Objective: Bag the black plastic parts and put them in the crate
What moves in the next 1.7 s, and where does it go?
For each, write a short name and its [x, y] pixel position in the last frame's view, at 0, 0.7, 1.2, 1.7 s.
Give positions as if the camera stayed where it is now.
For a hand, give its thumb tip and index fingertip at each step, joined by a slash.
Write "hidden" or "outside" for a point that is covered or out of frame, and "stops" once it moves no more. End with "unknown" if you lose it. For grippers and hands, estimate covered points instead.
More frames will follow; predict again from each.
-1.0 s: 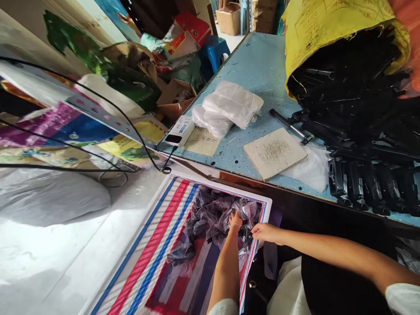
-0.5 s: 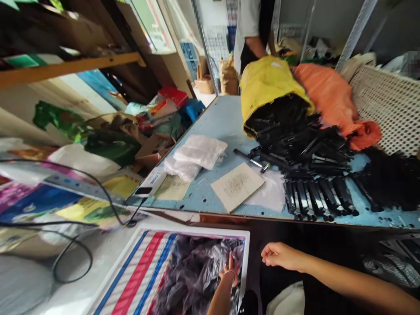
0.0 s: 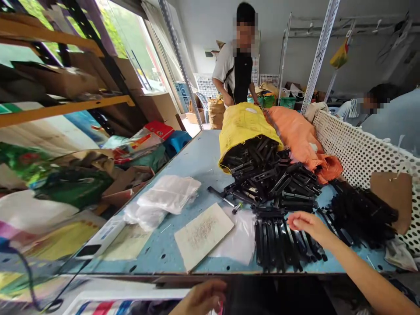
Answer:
left hand: [219, 296]/[224, 288] [218, 155]/[215, 148] [230, 153]/[225, 148] [214, 145]/[213, 148]
right hand: [292, 221]/[288, 221] [277, 145]/[278, 137] [278, 141]/[276, 142] [267, 141]/[271, 136]

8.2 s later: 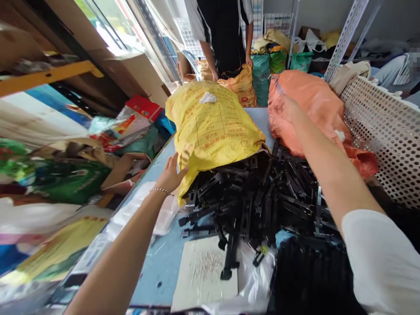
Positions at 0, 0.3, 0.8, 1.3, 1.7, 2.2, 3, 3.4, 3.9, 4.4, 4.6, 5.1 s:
yellow woven sack: [213, 127] [213, 140] stops
left hand: [190, 165]/[177, 152] [214, 248]/[203, 211] [277, 236]/[272, 212] [267, 214]/[257, 196] [264, 221]/[258, 199] [255, 227]/[266, 205] [292, 200]/[279, 175] [301, 195]/[294, 177] [288, 173]/[288, 167] [282, 153]/[281, 146] [289, 169]/[286, 154] [282, 216]/[297, 200]
right hand: [284, 90]/[277, 101] [314, 213]/[300, 193] [303, 226]/[310, 196] [282, 202]/[289, 177] [302, 223]/[302, 199] [307, 232]/[304, 207] [320, 196]/[322, 181] [304, 192]/[308, 179] [312, 196]/[310, 191] [317, 165]/[320, 166] [323, 172]/[327, 174] [303, 214]/[302, 194]

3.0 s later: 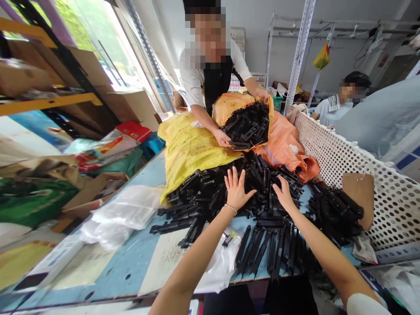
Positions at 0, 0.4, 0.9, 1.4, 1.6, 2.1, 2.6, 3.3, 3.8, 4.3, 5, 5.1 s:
left hand: [255, 190]/[243, 170] [263, 187]/[257, 175] [253, 172]/[253, 168] [248, 158]/[248, 153] [253, 168]/[251, 158] [250, 207]/[260, 191] [260, 186]/[257, 171] [250, 217]/[251, 200] [265, 282]/[268, 246] [270, 288]/[273, 247] [261, 291]/[261, 252] [259, 283]/[260, 250]
right hand: [275, 185]/[278, 176] [267, 187]/[271, 178] [272, 188]/[273, 187] [277, 167]/[280, 169] [281, 171]/[284, 173] [267, 205]/[267, 190] [262, 192]/[266, 178] [270, 218]/[268, 213] [279, 204]/[277, 197] [288, 264]/[286, 246] [293, 205]/[290, 202] [292, 191]/[291, 189]

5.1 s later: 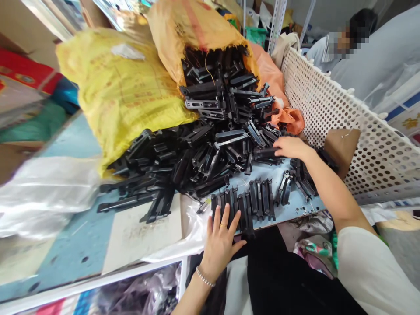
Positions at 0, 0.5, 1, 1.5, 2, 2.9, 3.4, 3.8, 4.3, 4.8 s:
pair of black plastic parts: hidden hidden hidden hidden [238, 200] [224, 206] stops
left hand: [241, 237]/[240, 212] [244, 237]/[242, 211] [244, 233]/[240, 211] [248, 239]/[241, 212] [265, 220]/[257, 204] [198, 219]/[203, 208] [161, 227]/[166, 213] [173, 233]/[169, 225] [182, 227]/[187, 228] [185, 227]/[186, 229]
right hand: [275, 153]/[274, 150] [285, 191]/[287, 181] [325, 170]/[319, 162] [283, 187]/[278, 179] [274, 209]/[271, 198] [251, 209]/[249, 203] [206, 199]/[195, 192] [208, 192]/[196, 190] [210, 185]/[204, 190] [207, 218]/[200, 217]

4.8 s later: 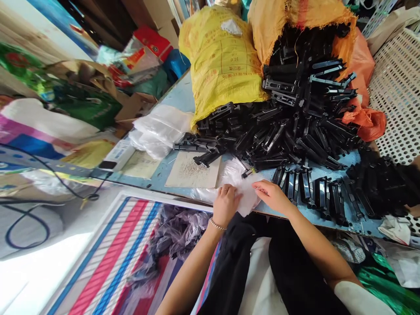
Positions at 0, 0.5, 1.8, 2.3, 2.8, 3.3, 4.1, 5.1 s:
pair of black plastic parts: [281, 181] [281, 181] [269, 172] [255, 206] [175, 276] hidden hidden hidden
pair of black plastic parts: [295, 186] [295, 186] [295, 186] [295, 186] [295, 186] [276, 194] [231, 176] [235, 171]
small clear plastic bag: [244, 191] [241, 194] [242, 191] [241, 197] [190, 244] hidden hidden hidden
small clear plastic bag: hidden hidden hidden hidden [238, 189] [238, 189] [238, 198] [232, 188]
left hand: [236, 191]/[235, 193] [238, 191]/[235, 193] [233, 197]/[237, 190] [237, 214]/[247, 199] [185, 277]/[197, 261] [225, 222]/[218, 234] [231, 187]/[224, 188] [219, 184]/[215, 189]
right hand: [257, 191]/[251, 188] [245, 190]/[245, 193] [280, 174]/[276, 170] [254, 206]/[254, 213] [291, 191]/[273, 185] [290, 191]/[288, 191] [242, 188]/[238, 188] [243, 183]/[245, 185]

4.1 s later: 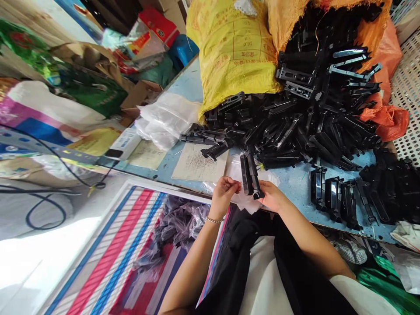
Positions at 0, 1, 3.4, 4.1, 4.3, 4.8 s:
pair of black plastic parts: [318, 187] [318, 187] [295, 193] [251, 185] [262, 181] [274, 191]
small clear plastic bag: [247, 194] [241, 184] hidden hidden hidden hidden
small clear plastic bag: hidden hidden [251, 184] [242, 185] [242, 183] [247, 184]
left hand: [240, 183]/[232, 184] [228, 180]/[223, 184] [247, 188]/[247, 191] [237, 188]/[236, 189] [225, 186]/[229, 181] [243, 189]/[234, 184]
right hand: [252, 185]/[247, 185] [253, 180]/[254, 182] [296, 199]/[302, 192] [258, 194]/[253, 189] [267, 190]/[264, 186] [273, 196]/[265, 192]

